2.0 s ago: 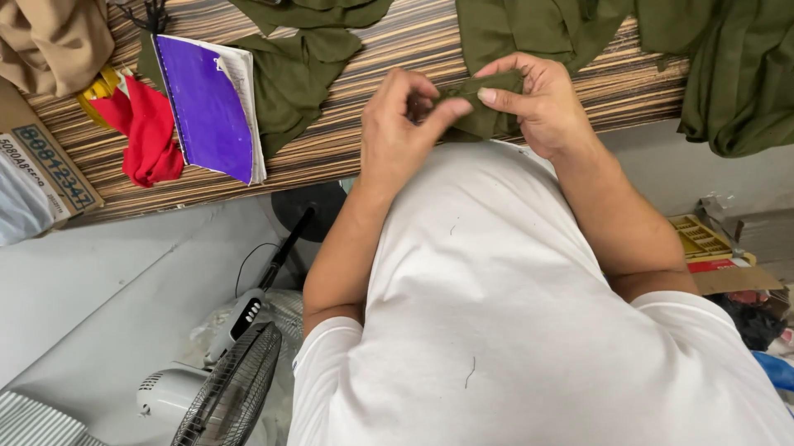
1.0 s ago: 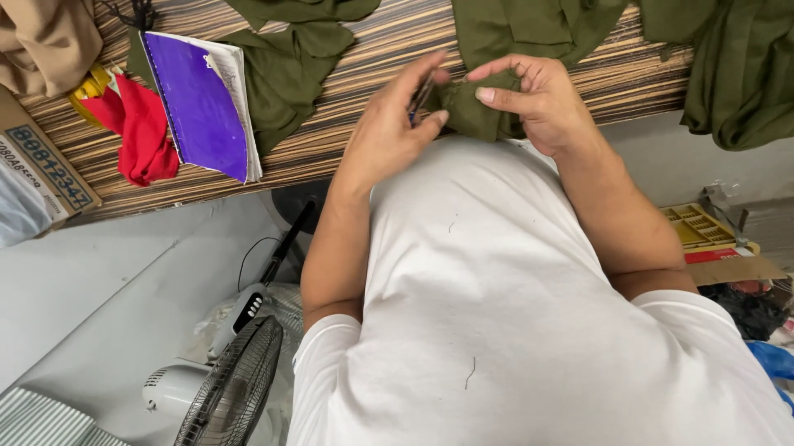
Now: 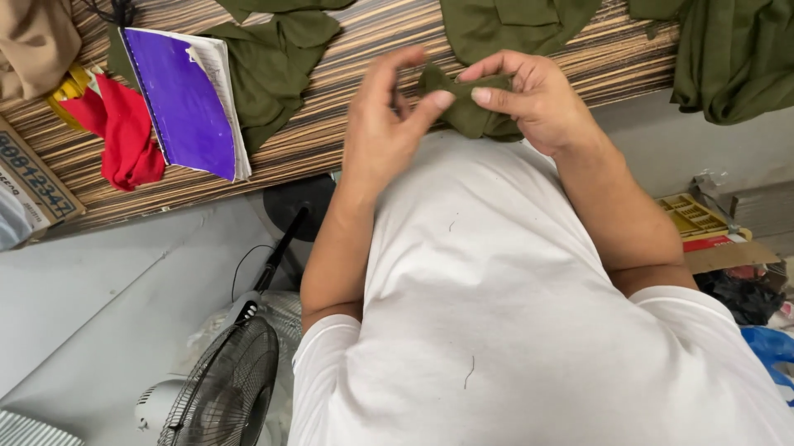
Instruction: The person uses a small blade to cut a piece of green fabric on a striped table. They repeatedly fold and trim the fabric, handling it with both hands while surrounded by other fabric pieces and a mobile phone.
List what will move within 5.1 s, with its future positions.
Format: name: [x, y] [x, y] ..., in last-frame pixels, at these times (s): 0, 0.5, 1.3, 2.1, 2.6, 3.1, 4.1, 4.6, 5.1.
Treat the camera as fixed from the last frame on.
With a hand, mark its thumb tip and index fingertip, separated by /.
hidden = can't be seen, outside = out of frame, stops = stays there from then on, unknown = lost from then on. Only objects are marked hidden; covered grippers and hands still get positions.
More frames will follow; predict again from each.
small olive green fabric piece: [471, 109] [453, 82] [468, 89] [475, 87] [474, 90] [473, 97] [481, 94] [483, 98] [479, 110]
small dark thread snips: [399, 102] [389, 83] [458, 100] [458, 89] [451, 98] [441, 102] [452, 105] [457, 103] [442, 102]
left hand: [436, 89]/[425, 71] [407, 81]/[391, 34] [475, 108]/[457, 67] [468, 101]/[455, 62] [468, 104]/[456, 65] [464, 103]/[452, 66] [475, 108]/[462, 67] [480, 109]/[467, 68] [466, 102]/[456, 63]
right hand: [475, 92]/[469, 74] [481, 51]/[467, 48] [494, 56]/[471, 63] [490, 59]/[487, 76] [481, 81]/[476, 84] [477, 87]/[484, 92] [485, 80]/[477, 77] [481, 88]/[478, 82] [483, 94]/[483, 95]

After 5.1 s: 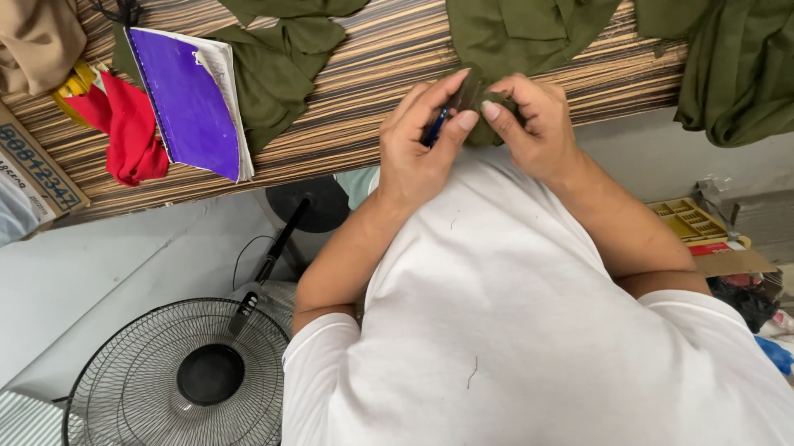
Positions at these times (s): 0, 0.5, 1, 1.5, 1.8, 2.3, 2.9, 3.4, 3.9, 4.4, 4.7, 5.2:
small olive green fabric piece: [484, 120] [484, 115] [488, 119] [497, 101] [504, 110] [498, 107] [497, 129] [494, 131] [495, 129] [507, 130] [511, 125] [502, 125]
small dark thread snips: [447, 114] [325, 121] [439, 117] [434, 100] [461, 115] [437, 112] [453, 91] [398, 102] [437, 114] [450, 103] [421, 71] [444, 110]
left hand: [471, 115]/[462, 76] [303, 104]/[292, 68] [466, 118]/[464, 106] [457, 96]/[453, 79] [494, 107]/[467, 98] [457, 107]/[448, 125] [476, 93]/[472, 112] [432, 103]/[430, 98] [466, 127]/[465, 125] [480, 102]/[478, 116] [455, 67]/[460, 72] [475, 114]/[476, 121]
right hand: [489, 105]/[488, 104] [492, 104]/[502, 113] [499, 99]/[490, 108] [522, 79]/[520, 88] [516, 87]/[515, 98] [522, 81]/[519, 103] [501, 95]/[502, 112] [498, 94]/[496, 112] [501, 91]/[495, 102] [508, 97]/[503, 108] [520, 85]/[508, 100] [513, 87]/[504, 93]

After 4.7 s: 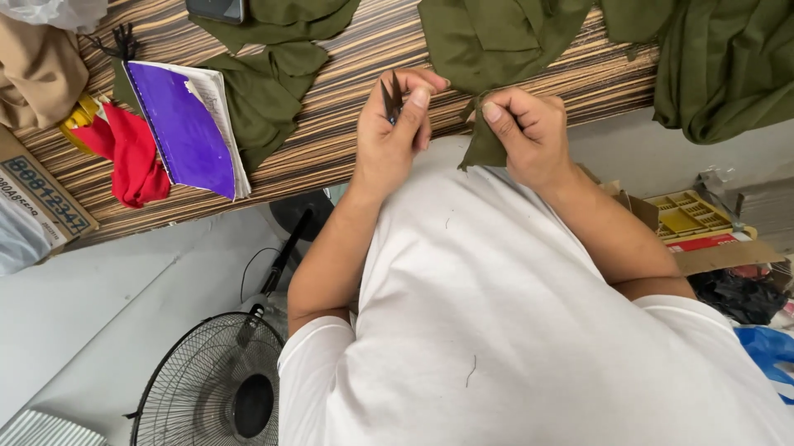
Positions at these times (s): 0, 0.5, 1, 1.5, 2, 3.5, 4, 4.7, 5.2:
small olive green fabric piece: [484, 141] [476, 142] [469, 151] [497, 114] [476, 129] [532, 88] [478, 123] [471, 120] [456, 116]
small dark thread snips: [393, 99] [421, 130] [408, 143] [347, 154] [442, 120] [401, 143] [418, 112] [415, 125] [395, 119]
left hand: [424, 94]/[430, 97] [449, 133]/[450, 139] [440, 135]/[447, 148] [379, 149]/[392, 162] [482, 141]/[462, 122] [426, 118]/[431, 140] [447, 108]/[444, 106] [447, 121]/[444, 114] [422, 104]/[420, 116]
right hand: [489, 105]/[480, 118] [482, 107]/[476, 111] [468, 109]/[465, 128] [518, 73]/[507, 86] [476, 97]/[469, 105] [575, 24]/[559, 36] [472, 103]/[471, 100] [480, 77]/[470, 81] [449, 111]/[453, 90]

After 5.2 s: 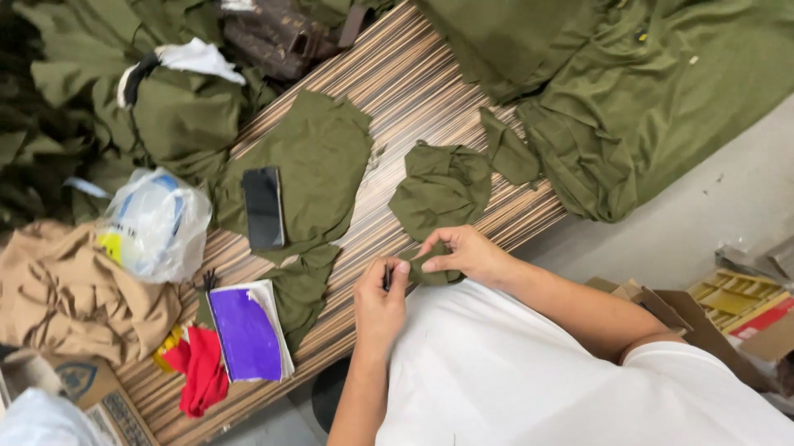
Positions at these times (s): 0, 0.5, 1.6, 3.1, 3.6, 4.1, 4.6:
small dark thread snips: [387, 278] [361, 278] [410, 274] [401, 269] [401, 268] [388, 276] [399, 264]
left hand: [401, 264]/[402, 272] [375, 268]/[359, 247] [424, 275]/[399, 249] [410, 259]/[395, 236] [407, 262]/[398, 238] [393, 265]/[393, 240] [406, 256]/[407, 239]
right hand: [425, 264]/[424, 251] [418, 244]/[418, 235] [437, 233]/[429, 232] [421, 251]/[415, 239] [424, 251]/[416, 246] [421, 252]/[418, 248] [430, 241]/[429, 241]

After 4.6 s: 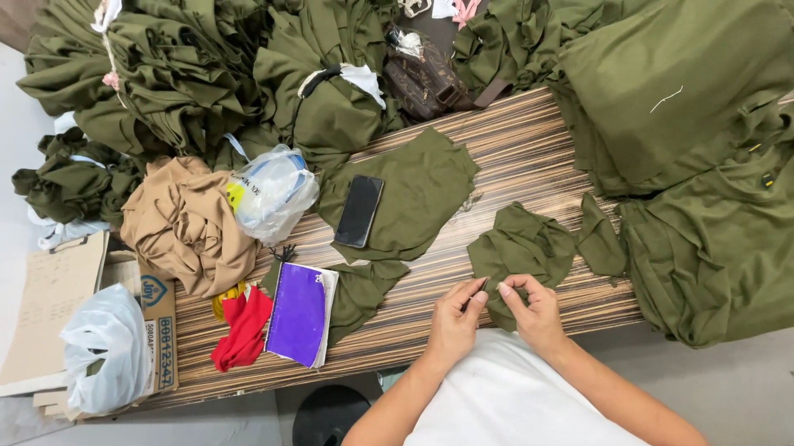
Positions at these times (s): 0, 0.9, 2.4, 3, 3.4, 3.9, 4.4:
small olive green fabric piece: [501, 307] [496, 318] [504, 323] [501, 318] [510, 322] [508, 322] [518, 320]
small dark thread snips: [471, 296] [471, 307] [470, 305] [461, 295] [466, 304] [475, 311] [492, 302]
left hand: [481, 291]/[487, 277] [485, 303]/[481, 309] [484, 302]/[488, 298] [480, 291]/[483, 305] [486, 302]/[485, 322] [491, 303]/[488, 332] [511, 310]/[507, 293]
right hand: [505, 287]/[503, 288] [495, 308]/[494, 308] [491, 317]/[493, 318] [498, 292]/[495, 297] [495, 325]/[497, 324] [503, 329]/[498, 327] [499, 319]/[508, 314]

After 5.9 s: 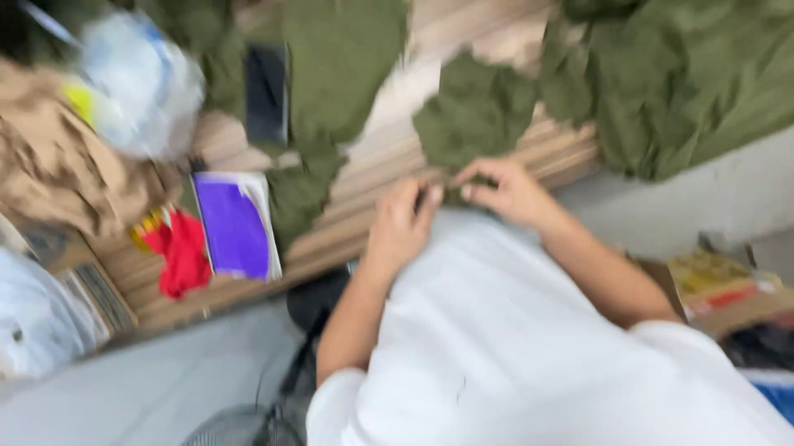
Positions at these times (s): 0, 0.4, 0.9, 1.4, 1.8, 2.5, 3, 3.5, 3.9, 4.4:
small olive green fabric piece: [462, 195] [467, 203] [461, 207] [489, 204] [473, 207] [455, 221] [450, 224] [450, 218] stops
small dark thread snips: [419, 201] [410, 207] [424, 207] [389, 207] [422, 199] [412, 197] [408, 203] [419, 204] [370, 185] [364, 184]
left hand: [436, 195]/[430, 196] [439, 197]/[434, 178] [442, 195]/[442, 199] [411, 207]/[409, 223] [450, 195]/[447, 196] [438, 197]/[437, 191] [435, 213]/[428, 215] [437, 199]/[436, 200] [391, 179]/[392, 185] [389, 178]/[385, 182]
right hand: [463, 195]/[456, 183] [464, 203]/[459, 191] [453, 204]/[450, 197] [480, 199]/[469, 198] [466, 193]/[461, 191] [450, 188]/[452, 193] [442, 224]/[450, 211] [445, 204]/[446, 197] [446, 207]/[449, 196] [446, 203]/[450, 191]

